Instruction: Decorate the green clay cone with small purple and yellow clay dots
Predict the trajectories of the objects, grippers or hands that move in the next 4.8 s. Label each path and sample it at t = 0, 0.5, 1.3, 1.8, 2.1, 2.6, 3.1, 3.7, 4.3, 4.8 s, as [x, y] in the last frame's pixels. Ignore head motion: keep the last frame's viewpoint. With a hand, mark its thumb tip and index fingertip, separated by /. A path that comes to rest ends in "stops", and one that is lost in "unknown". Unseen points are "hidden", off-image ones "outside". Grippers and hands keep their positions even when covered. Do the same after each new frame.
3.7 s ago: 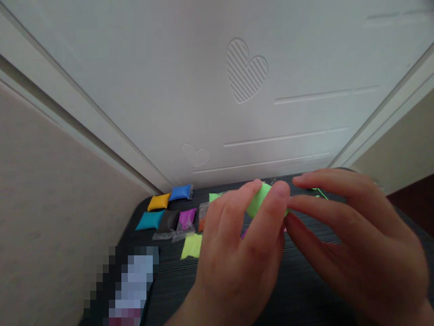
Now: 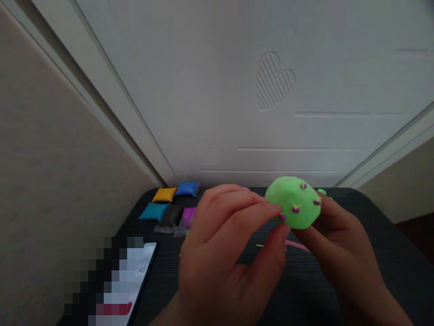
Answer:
green clay cone with dots: hidden hidden hidden hidden hidden hidden [289, 191] [290, 172] [282, 182] [257, 193]
left hand: [274, 229]/[283, 213] [272, 232]/[282, 221] [273, 234]/[278, 214] [281, 238]/[271, 178] [280, 234]/[281, 186] [281, 233]/[279, 187] [271, 221]/[253, 165] [258, 198]/[253, 168] [267, 208]/[264, 179] [242, 190]/[232, 160]
right hand: [286, 222]/[284, 204] [286, 225]/[284, 212] [287, 228]/[283, 216] [285, 234]/[281, 221] [282, 235]/[281, 225] [284, 232]/[281, 223] [283, 212]/[280, 200] [281, 191]/[274, 183] [275, 199]/[270, 190] [261, 201]/[261, 201]

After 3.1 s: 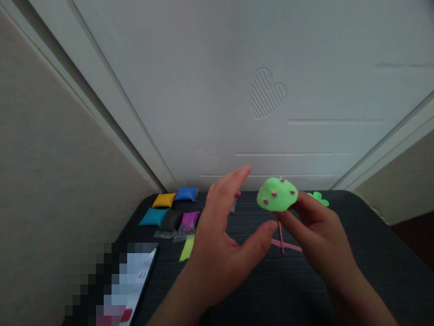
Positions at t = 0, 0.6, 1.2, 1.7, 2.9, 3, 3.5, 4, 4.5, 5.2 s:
green clay cone with dots: [277, 195] [283, 175] [275, 186] [254, 197] [252, 209] stops
purple clay strip: [243, 248] [243, 248] [243, 248] [243, 248] [243, 248] [243, 248] [243, 248] [247, 233] [261, 228] [264, 214]
left hand: [266, 223]/[248, 172] [254, 202]/[249, 173] [262, 210]/[258, 184] [239, 195]/[229, 167] [236, 194]/[228, 167] [236, 194]/[228, 168] [240, 196]/[235, 177] [245, 215]/[245, 214] [256, 231]/[257, 231] [262, 207]/[265, 213]
right hand: [277, 214]/[275, 203] [276, 195]/[269, 188] [270, 202]/[266, 194] [259, 205]/[259, 205] [259, 214]/[262, 213] [264, 213]/[267, 212] [249, 244]/[250, 239] [253, 237]/[254, 237] [262, 233]/[259, 233] [269, 212]/[264, 206]

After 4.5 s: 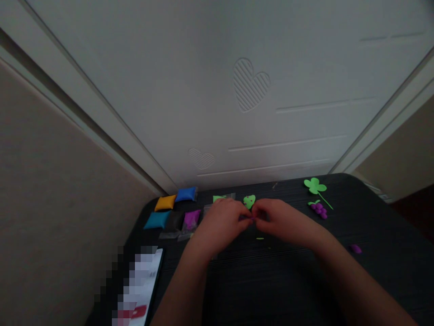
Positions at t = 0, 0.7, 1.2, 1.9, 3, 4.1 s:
purple clay strip: [252, 219] [248, 205] [247, 201] [235, 200] hidden [239, 231]
left hand: [253, 222]/[254, 221] [254, 199]/[257, 204] [253, 198]/[257, 201] [248, 198]/[249, 201] [249, 231]/[246, 227] [243, 206]/[237, 204]
right hand: [259, 223]/[256, 223] [261, 203]/[256, 197] [259, 203]/[255, 198] [261, 218]/[260, 216] [283, 207]/[282, 205] [284, 198]/[282, 202]

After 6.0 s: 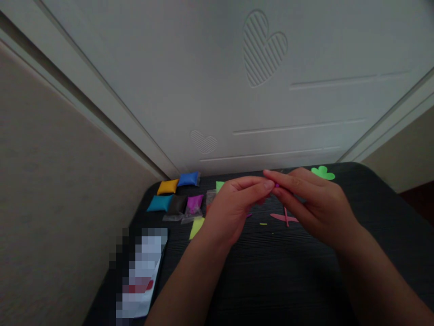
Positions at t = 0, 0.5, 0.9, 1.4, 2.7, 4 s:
tiny purple clay bit: [277, 186] [272, 183] [276, 181] [281, 181] [287, 179] [268, 186]
left hand: [273, 185]/[278, 187] [273, 186]/[277, 184] [253, 174]/[264, 176] [238, 168]/[250, 170] stops
right hand: [276, 196]/[264, 173] [278, 195]/[270, 183] [283, 191]/[274, 180] [285, 186]/[283, 181] [286, 187]/[291, 185] [273, 194]/[270, 190]

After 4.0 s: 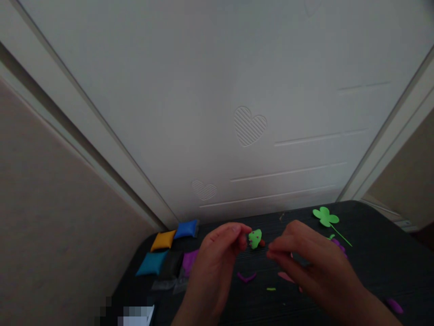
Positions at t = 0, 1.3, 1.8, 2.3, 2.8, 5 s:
tiny purple clay bit: [269, 249] [268, 241] [283, 239] [279, 256] hidden hidden
left hand: [237, 227]/[249, 230] [262, 242]/[271, 265] [260, 242]/[276, 242] [270, 253]/[284, 269] outside outside
right hand: [274, 259]/[270, 255] [281, 253]/[267, 239] [286, 254]/[284, 248] [286, 265]/[280, 256] outside outside

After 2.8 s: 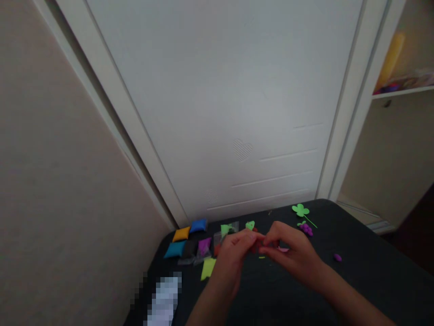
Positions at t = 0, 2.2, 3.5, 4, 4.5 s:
left hand: [256, 237]/[264, 245] [262, 308]/[267, 294] outside/[270, 310] unknown
right hand: [262, 254]/[266, 251] [279, 325]/[275, 306] outside/[272, 312] outside/[271, 308] outside/[271, 309]

